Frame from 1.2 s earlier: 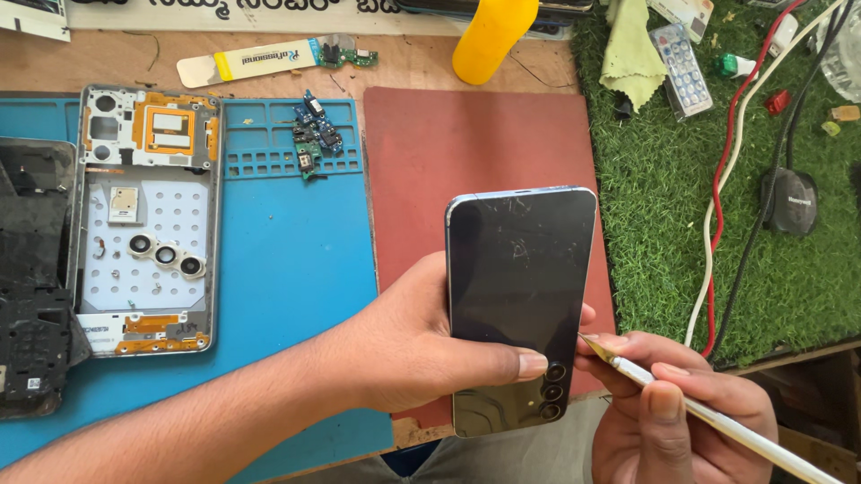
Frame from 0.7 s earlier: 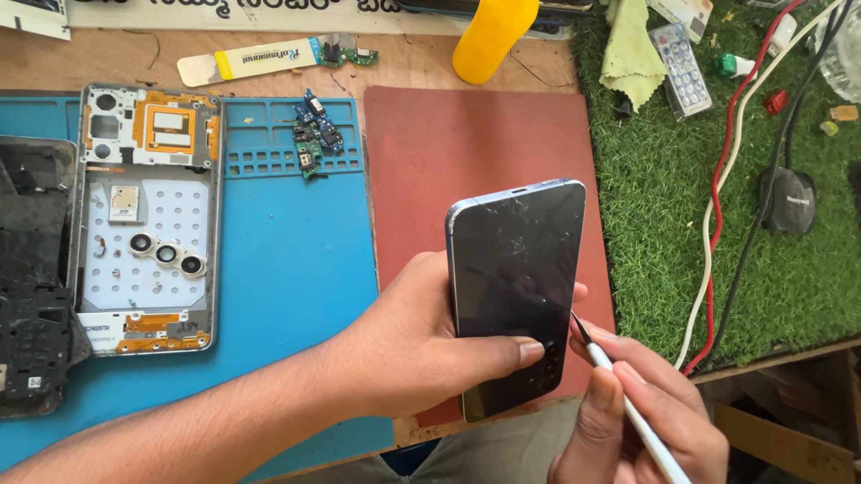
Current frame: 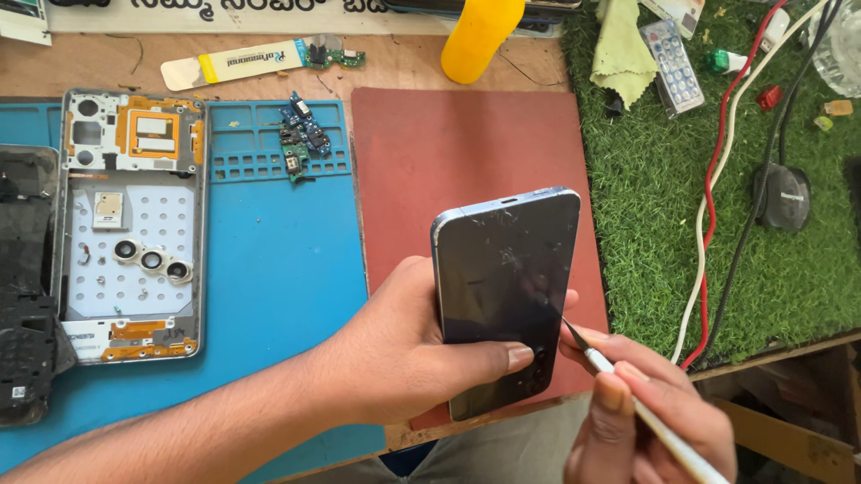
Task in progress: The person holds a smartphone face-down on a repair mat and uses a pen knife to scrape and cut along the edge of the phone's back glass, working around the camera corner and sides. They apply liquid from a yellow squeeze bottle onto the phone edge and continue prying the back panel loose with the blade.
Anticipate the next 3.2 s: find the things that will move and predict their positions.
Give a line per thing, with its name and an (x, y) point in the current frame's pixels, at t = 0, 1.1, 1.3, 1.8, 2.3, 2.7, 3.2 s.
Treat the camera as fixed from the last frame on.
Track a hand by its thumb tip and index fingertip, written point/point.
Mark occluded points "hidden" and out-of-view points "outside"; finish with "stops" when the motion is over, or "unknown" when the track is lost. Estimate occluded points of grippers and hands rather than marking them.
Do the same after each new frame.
silver pen knife: (646, 415) (584, 420) (610, 423) (643, 422) (587, 425) (655, 423) (711, 413)
left hand: (523, 361)/(552, 316) (522, 357)/(554, 307) (529, 360)/(557, 309) (533, 366)/(561, 319) (529, 358)/(566, 299) (532, 367)/(556, 315) (531, 380)/(570, 315)
right hand: (614, 379)/(637, 364) (573, 372)/(603, 378) (593, 385)/(619, 385) (619, 389)/(640, 377) (581, 377)/(608, 388) (621, 395)/(642, 380) (651, 381)/(647, 375)

